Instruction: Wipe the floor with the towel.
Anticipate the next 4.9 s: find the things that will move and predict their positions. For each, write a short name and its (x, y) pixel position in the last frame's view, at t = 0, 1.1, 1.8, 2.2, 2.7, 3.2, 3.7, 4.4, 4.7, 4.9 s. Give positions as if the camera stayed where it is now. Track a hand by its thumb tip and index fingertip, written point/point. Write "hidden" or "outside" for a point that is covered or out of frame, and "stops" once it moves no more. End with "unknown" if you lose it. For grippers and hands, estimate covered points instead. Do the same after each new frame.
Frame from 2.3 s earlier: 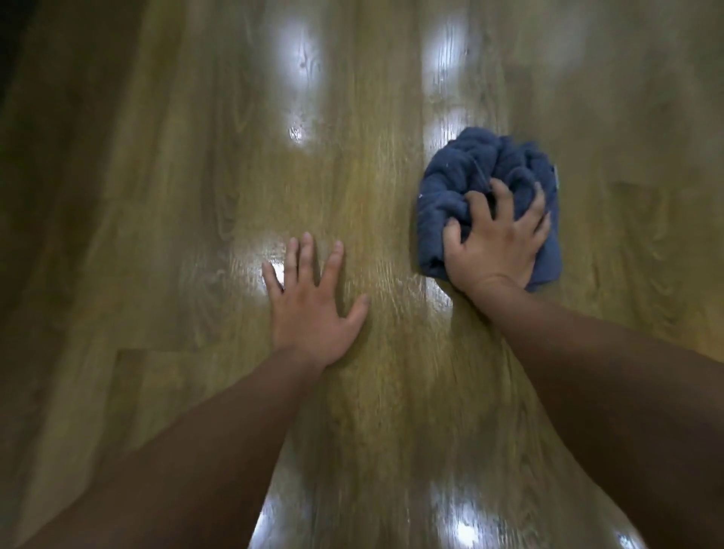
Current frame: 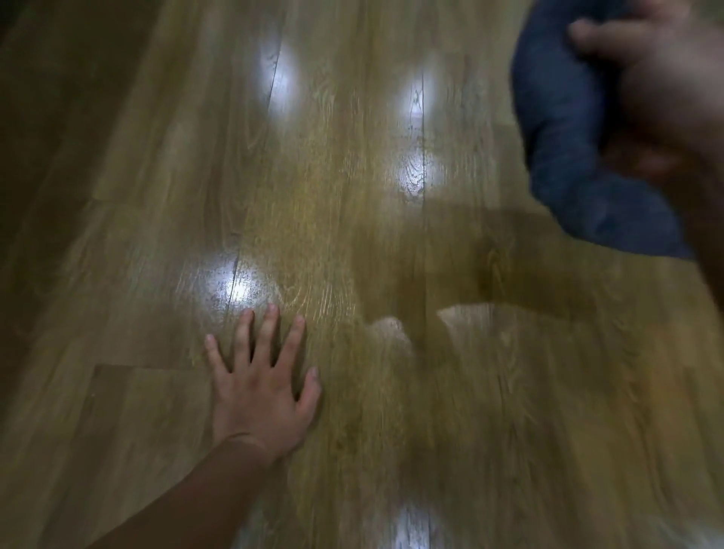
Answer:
blue towel: (583, 130) (379, 247) (296, 252) (277, 119) (458, 157) (507, 219) (592, 394) (601, 289) (615, 207) (617, 167)
left hand: (313, 370)/(296, 323) (312, 374)/(296, 327) (314, 383)/(301, 339) (314, 377)/(297, 327) (311, 375)/(295, 326) (311, 373)/(296, 321) (313, 371)/(293, 325) (480, 270)/(466, 229) (474, 278)/(459, 240) (474, 280)/(459, 240)
right hand: (569, 30)/(565, 16) (335, 261)/(355, 215) (261, 281)/(272, 239) (245, 130)/(259, 107) (445, 172)/(452, 153) (472, 194)/(496, 177) (555, 393)/(574, 360) (571, 278)/(578, 244) (588, 197)/(596, 175) (597, 148)/(619, 141)

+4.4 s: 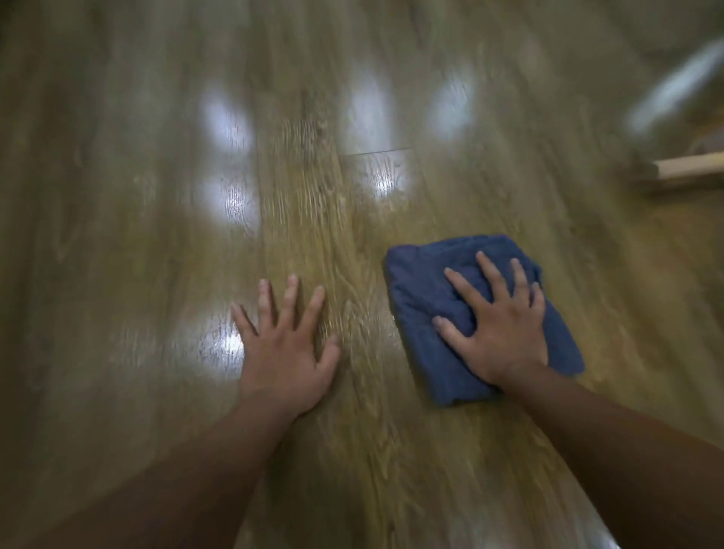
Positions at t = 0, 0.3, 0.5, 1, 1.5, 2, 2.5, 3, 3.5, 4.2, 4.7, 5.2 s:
blue towel: (477, 317) (486, 213) (485, 167) (377, 175) (444, 236) (562, 523) (490, 283) outside (530, 366) outside outside outside
left hand: (334, 332)/(318, 286) (335, 340)/(320, 296) (336, 341)/(320, 296) (334, 342)/(320, 296) (335, 330)/(320, 281) (336, 327)/(320, 282) (326, 294)/(311, 260) (559, 547)/(520, 476) (532, 342)/(490, 299) outside/(539, 526) outside outside
right hand: (438, 315)/(449, 268) (451, 211)/(464, 181) (454, 153)/(481, 137) (338, 173)/(353, 145) (415, 237)/(426, 206) (524, 525)/(528, 460) (463, 289)/(471, 248) outside/(540, 535) (518, 391)/(509, 337) outside outside outside

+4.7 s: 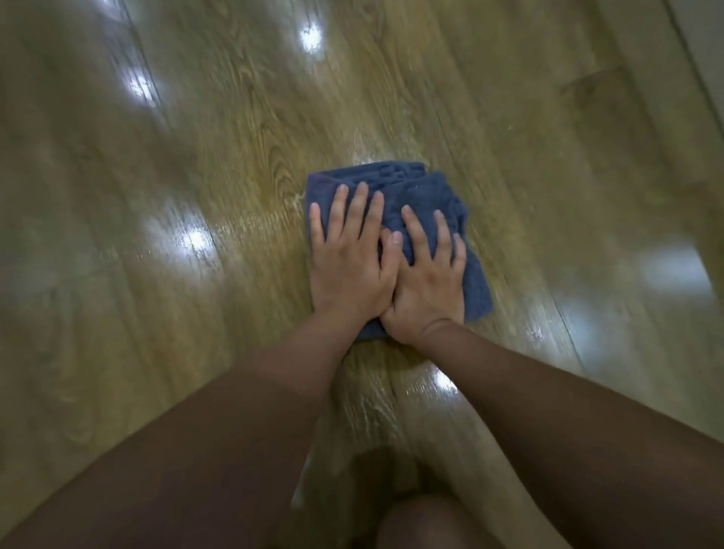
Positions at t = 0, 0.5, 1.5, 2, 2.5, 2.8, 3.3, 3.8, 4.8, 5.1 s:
blue towel: (394, 246) (390, 236) (396, 233) (469, 323) (457, 242) (473, 408) (402, 296) (375, 336) (242, 393) outside
left hand: (392, 233)/(373, 195) (379, 227)/(372, 197) (369, 225)/(355, 207) (479, 353)/(447, 314) (461, 251)/(429, 216) (480, 464)/(458, 413) (413, 369)/(383, 322) (348, 344)/(320, 292) (262, 439)/(216, 396) outside
right hand: (368, 276)/(386, 227) (369, 270)/(383, 225) (386, 267)/(374, 221) (492, 354)/(485, 327) (470, 250)/(456, 197) (488, 444)/(476, 395) (419, 345)/(406, 294) (350, 319)/(325, 256) (258, 417)/(223, 372) outside

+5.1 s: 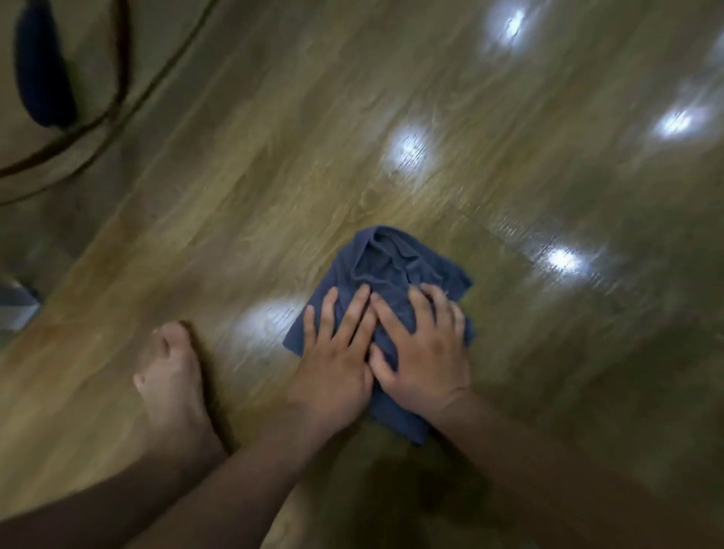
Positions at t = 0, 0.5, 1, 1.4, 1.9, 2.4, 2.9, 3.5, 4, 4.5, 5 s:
blue towel: (382, 326) (437, 175) (434, 170) (431, 169) (248, 251) (226, 251) (297, 191) (347, 121) outside outside outside
left hand: (366, 358)/(367, 305) (399, 193)/(410, 152) (396, 194)/(414, 155) (397, 195)/(412, 160) (234, 243)/(241, 227) (207, 251)/(225, 224) (347, 227)/(317, 146) (404, 144)/(369, 73) (507, 4)/outside outside outside
right hand: (373, 344)/(377, 296) (426, 182)/(440, 138) (424, 179)/(441, 136) (427, 182)/(443, 141) (245, 257)/(262, 228) (218, 268)/(236, 229) (356, 153)/(367, 110) (537, 142)/(577, 113) (533, 142)/(572, 125) (534, 141)/(575, 120) outside

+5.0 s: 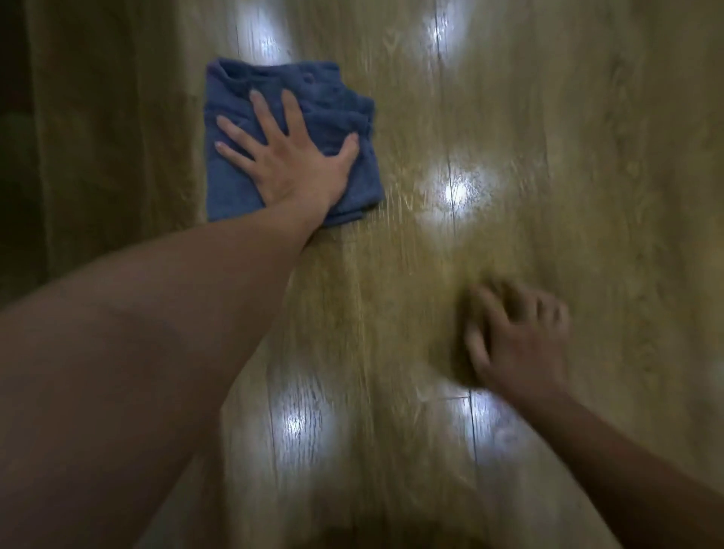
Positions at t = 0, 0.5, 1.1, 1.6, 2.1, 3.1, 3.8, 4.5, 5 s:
blue towel: (291, 141) (287, 65) (300, 76) (315, 102) (316, 76) (471, 20) (479, 273) (620, 48) (530, 203)
left hand: (356, 135)/(281, 98) (344, 44)/(269, 13) (345, 102)/(299, 60) (368, 99)/(313, 67) (369, 71)/(311, 40) (523, 27)/outside (503, 310)/(509, 253) (651, 74)/(649, 7) (549, 262)/(534, 214)
right hand: (471, 327)/(478, 291) (420, 140)/(433, 102) (419, 144)/(433, 107) (419, 145)/(433, 106) (544, 154)/(565, 119) (541, 162)/(556, 130) (603, 262)/(612, 226) (591, 266)/(602, 229) (593, 267)/(603, 231)

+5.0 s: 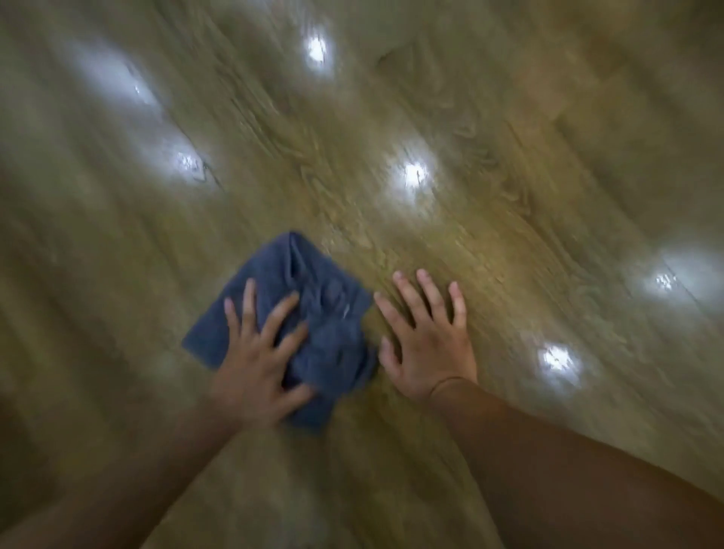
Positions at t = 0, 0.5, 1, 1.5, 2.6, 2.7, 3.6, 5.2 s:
blue towel: (288, 328) (374, 66) (444, 182) (330, 106) (154, 412) (139, 438) (334, 287) (286, 121)
left hand: (325, 376)/(310, 323) (435, 62)/(391, 27) (493, 223)/(494, 157) (379, 126)/(359, 71) unknown
right hand: (385, 339)/(384, 296) (384, 340)/(380, 295) (384, 344)/(379, 298) (391, 339)/(386, 293) (387, 331)/(386, 285) (388, 332)/(388, 287) (387, 319)/(405, 272) (227, 132)/(262, 102)

